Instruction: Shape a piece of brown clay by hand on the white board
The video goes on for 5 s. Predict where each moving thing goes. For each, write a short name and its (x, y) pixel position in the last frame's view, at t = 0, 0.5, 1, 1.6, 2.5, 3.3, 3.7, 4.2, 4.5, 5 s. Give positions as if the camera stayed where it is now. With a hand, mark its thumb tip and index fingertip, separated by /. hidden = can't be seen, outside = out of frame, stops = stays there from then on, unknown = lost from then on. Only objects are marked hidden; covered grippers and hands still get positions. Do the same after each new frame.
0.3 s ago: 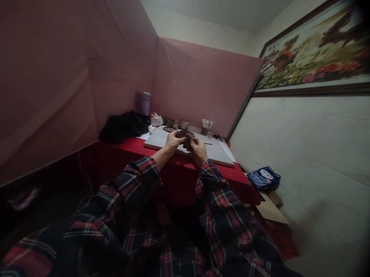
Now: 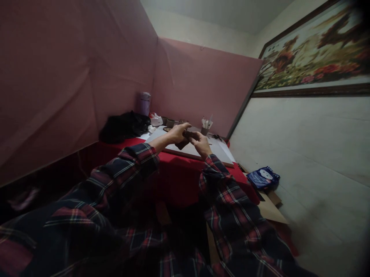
flat brown clay slab: (188, 136) (184, 144) (183, 143) (183, 144) (182, 143) (182, 139) (181, 142) stops
left hand: (186, 139)/(192, 127) (178, 144)/(182, 141) (180, 144)/(182, 142) (178, 147)/(181, 145) (179, 143)/(180, 141) (179, 139)/(181, 136) (176, 143)/(179, 140) (175, 138)/(177, 138) (170, 136)/(174, 137) (175, 125)/(177, 125)
right hand: (188, 136)/(188, 134) (187, 146)/(187, 144) (187, 147)/(186, 143) (185, 147)/(184, 144) (186, 145)/(185, 143) (187, 141)/(186, 139) (183, 144)/(183, 143) (187, 141)/(185, 143) (189, 135)/(184, 136) (178, 146)/(172, 139)

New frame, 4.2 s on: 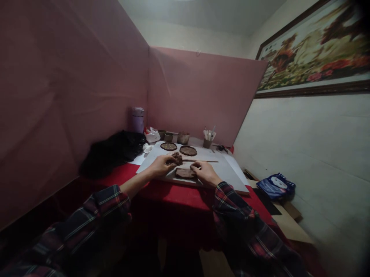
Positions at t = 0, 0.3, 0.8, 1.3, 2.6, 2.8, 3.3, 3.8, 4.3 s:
left hand: (176, 166)/(180, 164) (170, 164)/(175, 163) (175, 149)/(178, 148) (177, 162)/(182, 164) (178, 174)/(179, 172) (178, 176)/(178, 173) (180, 167)/(179, 167) (178, 173)/(177, 173) (176, 169)/(182, 167)
right hand: (191, 167)/(189, 169) (194, 163)/(188, 162) (182, 182)/(174, 168) (189, 167)/(188, 169) (190, 171)/(190, 171) (188, 178)/(190, 173) (190, 172)/(191, 172) (189, 177)/(191, 174) (192, 170)/(190, 169)

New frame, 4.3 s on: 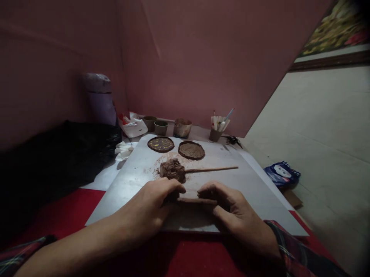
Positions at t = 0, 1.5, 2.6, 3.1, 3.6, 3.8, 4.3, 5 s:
flat brown clay slab: (194, 203) (192, 199) (194, 199) (192, 199) (194, 198) (193, 199) (186, 210) (188, 210)
left hand: (176, 202)/(187, 196) (179, 200)/(183, 198) (177, 193)/(188, 201) (183, 191)/(186, 196) (183, 195)/(187, 194) (185, 196)/(188, 196) (175, 189)/(180, 189) (176, 203)/(183, 202)
right hand: (207, 203)/(202, 200) (204, 202)/(199, 205) (203, 203)/(199, 205) (203, 202)/(199, 205) (203, 201)/(199, 205) (203, 202)/(198, 202) (207, 200)/(199, 195) (206, 216)/(199, 217)

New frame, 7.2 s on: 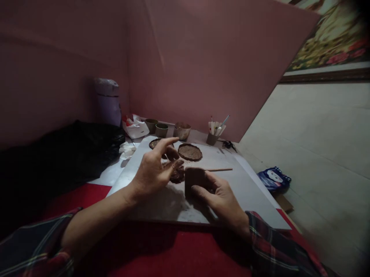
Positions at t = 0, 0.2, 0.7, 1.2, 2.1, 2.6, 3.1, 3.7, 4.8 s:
flat brown clay slab: (195, 183) (196, 183) (201, 183) (207, 176) (200, 181) (200, 181) (200, 180) (203, 178) (206, 178)
left hand: (185, 160)/(183, 139) (180, 165)/(181, 146) (185, 168)/(185, 153) (190, 173)/(192, 177) (208, 204)/(202, 209) (207, 209)/(207, 195) (203, 203)/(205, 195) (211, 202)/(202, 204) (205, 191)/(199, 198)
right hand: (194, 183)/(191, 169) (195, 186)/(191, 171) (195, 188)/(191, 176) (204, 178)/(200, 170) (201, 185)/(194, 177) (204, 179)/(196, 172) (202, 181)/(195, 174) (202, 184)/(197, 173) (206, 181)/(200, 171)

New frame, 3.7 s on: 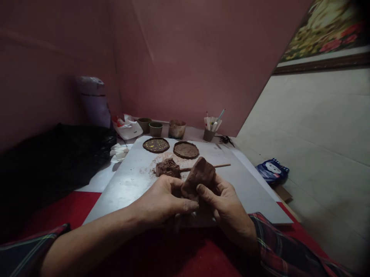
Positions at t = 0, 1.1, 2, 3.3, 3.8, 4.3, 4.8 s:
flat brown clay slab: (198, 178) (202, 178) (194, 184) (189, 191) stops
left hand: (208, 205)/(199, 207) (202, 192)/(195, 200) (194, 202)/(191, 206) (174, 194)/(178, 191) (177, 194)/(179, 190) (174, 192)/(178, 188) (168, 195)/(181, 200)
right hand: (198, 185)/(193, 173) (202, 182)/(196, 171) (204, 178)/(201, 174) (194, 191)/(192, 190) stops

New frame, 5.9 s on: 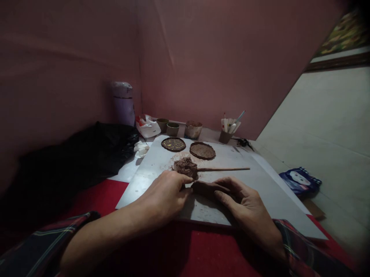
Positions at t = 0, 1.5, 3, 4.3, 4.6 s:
flat brown clay slab: (207, 189) (214, 190) (213, 185) (210, 181) (210, 183)
left hand: (191, 192)/(201, 192) (207, 189)/(207, 190) (201, 183)/(201, 187) (196, 192)/(204, 190) (200, 190)/(206, 186)
right hand: (213, 190)/(210, 189) (212, 191)/(208, 189) (220, 182)/(217, 180) (207, 191)/(201, 176) (207, 193)/(201, 176)

